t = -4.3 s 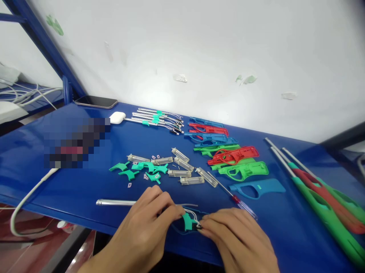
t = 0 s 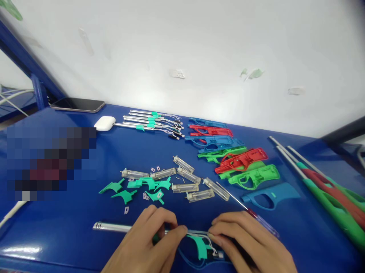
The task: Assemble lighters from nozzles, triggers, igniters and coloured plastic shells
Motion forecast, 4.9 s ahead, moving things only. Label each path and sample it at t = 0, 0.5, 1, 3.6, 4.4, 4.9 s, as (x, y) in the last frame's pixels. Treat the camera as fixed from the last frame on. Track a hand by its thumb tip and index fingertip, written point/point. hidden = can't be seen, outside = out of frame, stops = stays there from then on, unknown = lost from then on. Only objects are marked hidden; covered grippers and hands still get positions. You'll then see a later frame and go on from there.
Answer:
blue lighter shell with metal nozzle and green trigger: (188, 239) (192, 238) (193, 239) (176, 232) stops
clear plastic gas tank: (201, 196) (201, 196) (201, 196) (210, 199) (202, 201) (204, 191)
left hand: (161, 230)/(185, 231) (181, 235)/(196, 229) (187, 233)/(194, 235) unknown

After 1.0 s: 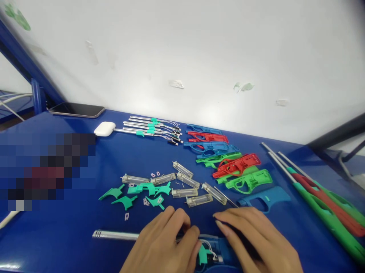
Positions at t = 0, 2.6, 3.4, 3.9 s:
blue lighter shell with metal nozzle and green trigger: (193, 246) (175, 239) stops
clear plastic gas tank: (200, 200) (209, 203) (203, 205) (204, 195)
right hand: (228, 228)/(217, 221) (214, 207)/(204, 202) (207, 208)/(201, 204) (211, 200)/(195, 192)

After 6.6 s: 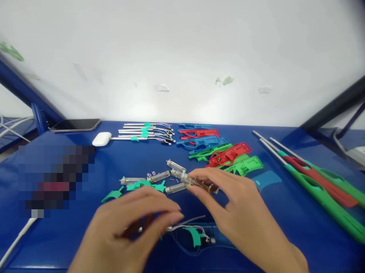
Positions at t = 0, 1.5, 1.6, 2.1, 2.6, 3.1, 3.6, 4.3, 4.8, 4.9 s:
clear plastic gas tank: (200, 183) (190, 191) (190, 191) (189, 192) (183, 201) (179, 206) (178, 206) (227, 214) (222, 222) (222, 221)
right hand: (192, 185)/(188, 179) (194, 188)/(182, 189) (194, 188)/(182, 188) (196, 189)/(181, 189) (195, 196)/(174, 192) (191, 200)/(173, 199) (187, 199)/(171, 198) (241, 212)/(223, 213) (229, 216)/(221, 230) (229, 214)/(222, 231)

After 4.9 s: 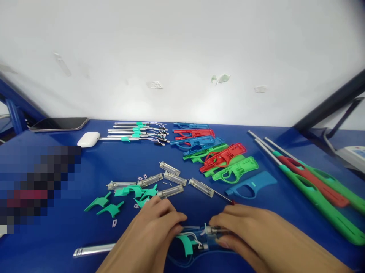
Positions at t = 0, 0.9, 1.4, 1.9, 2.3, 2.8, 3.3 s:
clear plastic gas tank: (218, 230) (216, 225) (215, 224) (215, 224) (215, 224) (212, 224) (211, 225)
left hand: (174, 221)/(189, 228) (184, 220)/(197, 229) (185, 218)/(197, 228) (184, 222)/(194, 232) (187, 219)/(197, 232) (185, 222)/(194, 234) (181, 222)/(193, 232)
right hand: (225, 223)/(218, 240) (228, 226)/(213, 232) (232, 219)/(214, 230) (237, 222)/(214, 230) (235, 227)/(215, 234) (233, 231)/(210, 235) (231, 229)/(211, 238)

